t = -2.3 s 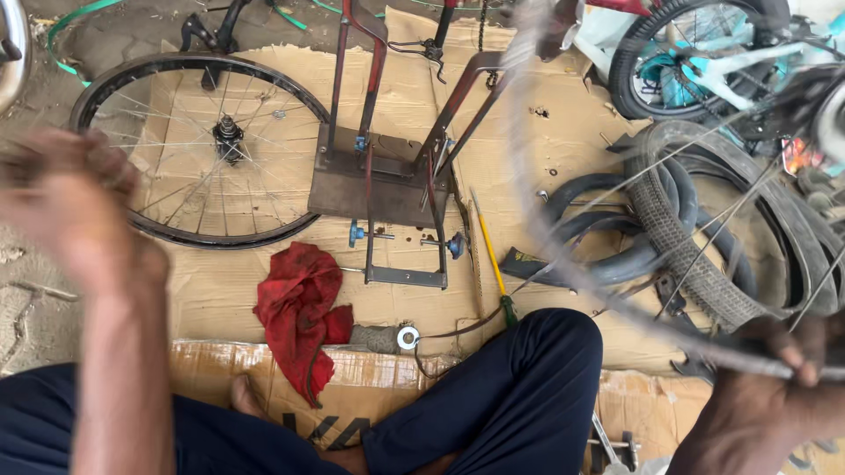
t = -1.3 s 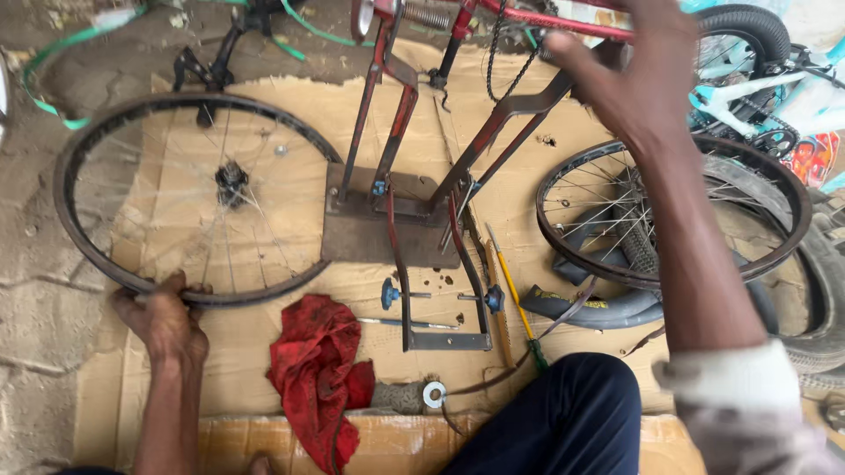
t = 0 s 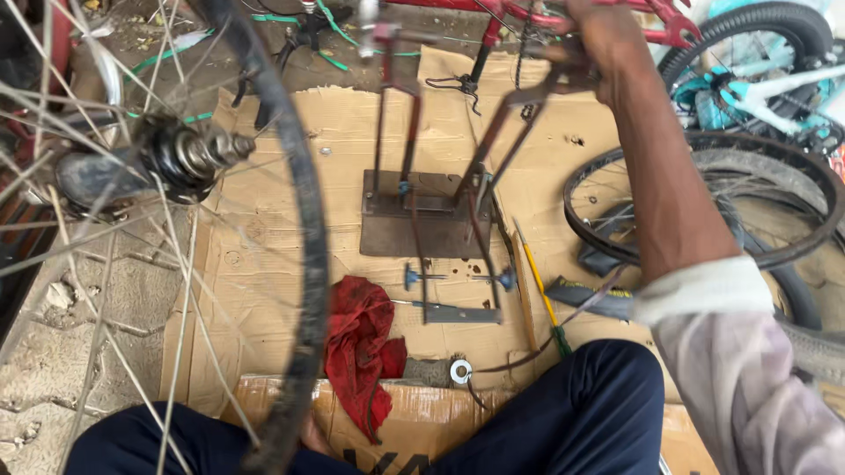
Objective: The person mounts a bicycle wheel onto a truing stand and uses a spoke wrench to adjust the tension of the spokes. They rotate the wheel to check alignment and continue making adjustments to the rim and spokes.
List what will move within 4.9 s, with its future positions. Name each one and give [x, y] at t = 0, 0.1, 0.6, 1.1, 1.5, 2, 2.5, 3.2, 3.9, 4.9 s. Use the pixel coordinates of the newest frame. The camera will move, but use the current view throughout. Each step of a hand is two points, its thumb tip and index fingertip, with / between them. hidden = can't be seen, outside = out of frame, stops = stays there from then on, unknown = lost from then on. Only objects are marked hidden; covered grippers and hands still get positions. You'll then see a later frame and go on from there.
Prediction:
black spoked bicycle wheel: [152, 178] [173, 179] [442, 68] [481, 80] [489, 132] [484, 169] stops
metal truing stand with blue knobs: [433, 195] [430, 206] [476, 201] [478, 215] [397, 209] [405, 210] [401, 210] [403, 208] [405, 206] [400, 201]
left hand: [218, 63]/outside [236, 68]/outside [450, 48]/outside [505, 97]/[490, 14] [516, 92]/[489, 77] [337, 43]/[319, 54] [323, 24]/[310, 34] unknown
right hand: [560, 0]/[554, 36] [544, 9]/[533, 39] [561, 28]/[553, 56] [575, 18]/[552, 35] [577, 31]/[560, 43] [566, 28]/[566, 34] [559, 6]/[551, 12] [611, 90]/[611, 89] [594, 32]/outside [524, 216]/[522, 183]

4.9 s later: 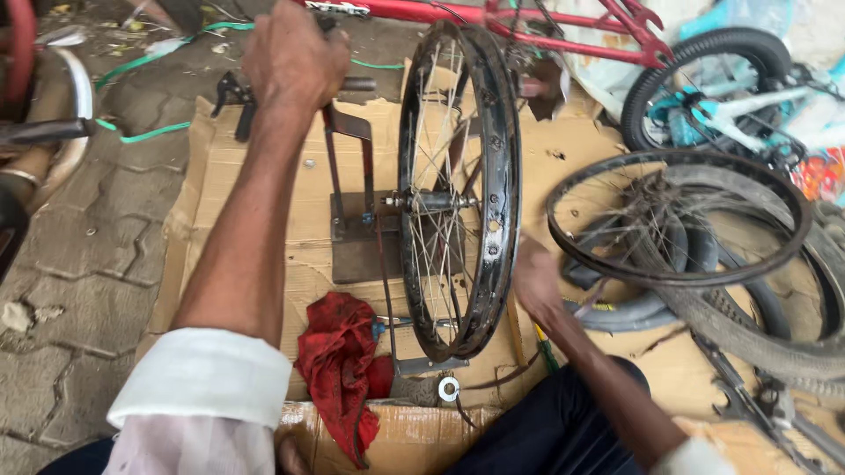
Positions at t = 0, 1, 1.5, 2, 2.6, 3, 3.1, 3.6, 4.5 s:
black spoked bicycle wheel: [456, 198] [519, 169] [476, 116] [467, 111] [457, 118] [461, 124] [466, 119] [472, 110] [451, 115]
metal truing stand with blue knobs: [376, 222] [382, 224] [376, 224] [376, 223] [373, 229] [394, 235] [394, 235] [394, 235] [406, 223]
left hand: [341, 34]/[311, 34] [336, 30]/[331, 34] [333, 40]/[329, 39] [340, 37]/[331, 35] [392, 22]/[384, 29] [467, 74]/[431, 60] [447, 80]/[412, 82] [422, 64]/[394, 96] [412, 50]/[394, 79]
right hand: [504, 240]/[501, 204] [593, 97]/[611, 24] [487, 38]/outside [484, 37]/[515, 1] [475, 33]/[486, 35] [449, 29]/[452, 21] [458, 31]/[462, 15] outside [568, 30]/outside

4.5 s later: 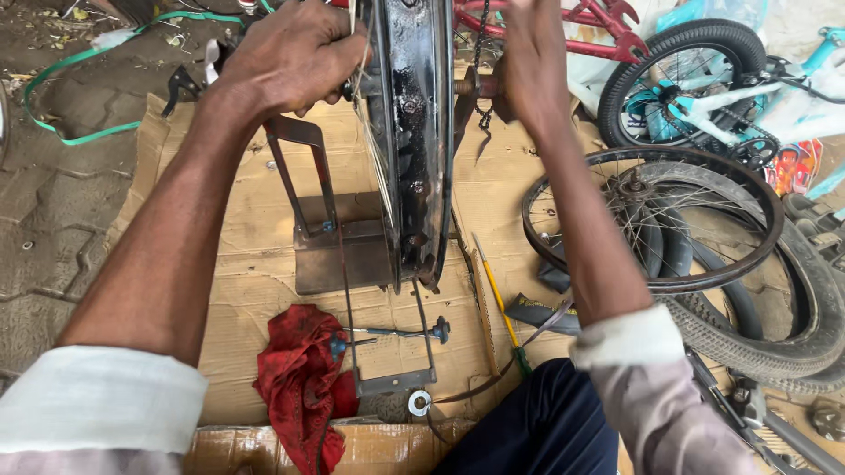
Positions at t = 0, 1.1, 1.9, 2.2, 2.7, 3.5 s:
left hand: [354, 44]/[340, 76] [356, 55]/[337, 81] [358, 55]/[341, 75] [357, 56]/[345, 78] [356, 59]/[335, 82] [364, 62]/[337, 82]
right hand: [520, 20]/outside [536, 49]/[589, 1] [551, 79]/[533, 53] [544, 108]/[526, 63] [567, 64]/[533, 43] [560, 60]/[544, 44]

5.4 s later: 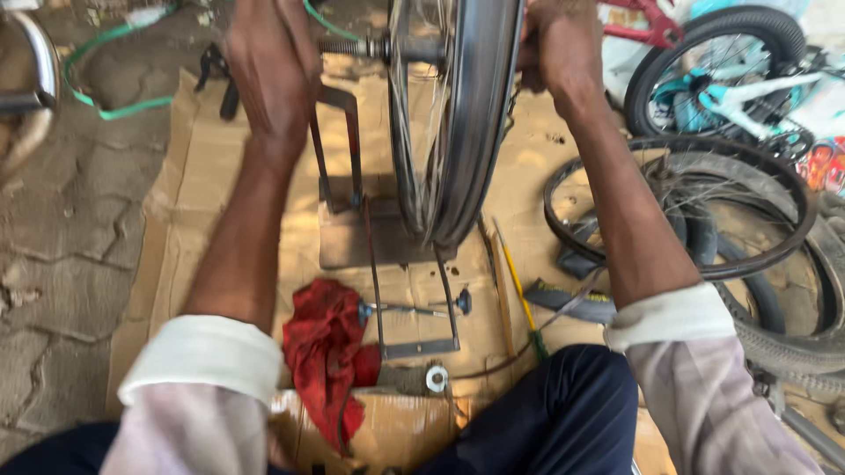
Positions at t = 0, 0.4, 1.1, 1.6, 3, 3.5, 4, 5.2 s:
left hand: outside/[287, 10] [313, 23]/[292, 18] unknown
right hand: [541, 18]/[531, 44] [542, 3]/[526, 40] [553, 21]/[538, 46] [547, 34]/[522, 43] unknown

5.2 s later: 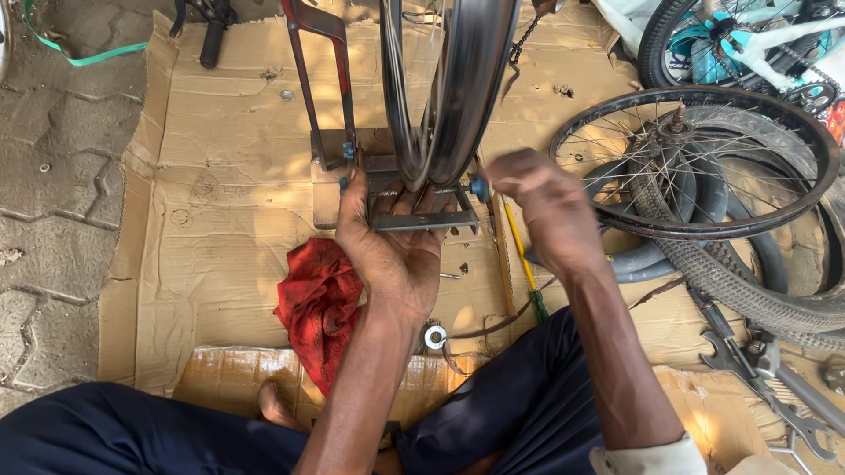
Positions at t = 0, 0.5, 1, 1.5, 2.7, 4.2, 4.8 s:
left hand: [353, 173]/[400, 165] [354, 173]/[397, 162] [355, 172]/[401, 162] [352, 176]/[398, 160] [357, 166]/[390, 151] [355, 163]/[390, 143] [363, 178]/[398, 168]
right hand: [516, 167]/[501, 178] [556, 146]/[501, 165] [544, 148]/[494, 166] [536, 157]/[497, 171] [558, 147]/[508, 164] [450, 133]/[438, 124] [448, 238]/[468, 175]

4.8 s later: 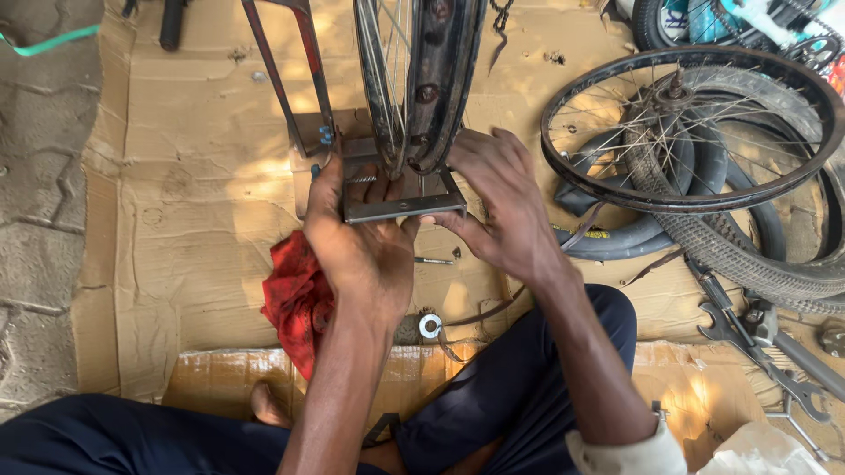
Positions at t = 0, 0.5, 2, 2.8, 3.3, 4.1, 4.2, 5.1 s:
black spoked bicycle wheel: [420, 77] [420, 77] [420, 77] [420, 77] [420, 77] [420, 77] [420, 77] [425, 47]
metal truing stand with blue knobs: [372, 158] [369, 151] [360, 145] [357, 143] [365, 144] [363, 143] [369, 134] [400, 160]
left hand: [325, 162]/[365, 147] [313, 145]/[309, 126] [321, 111]/[329, 127] [321, 117]/[323, 131] [311, 136]/[310, 125] [323, 122]/[317, 114] [314, 107]/[309, 98] [389, 31]/[385, 12]
right hand: [427, 221]/[444, 151] [428, 219]/[424, 160] [414, 205]/[412, 148] [412, 205]/[411, 146] [419, 198]/[417, 138] [418, 201]/[424, 128] [418, 205]/[431, 113] [437, 204]/[474, 109]

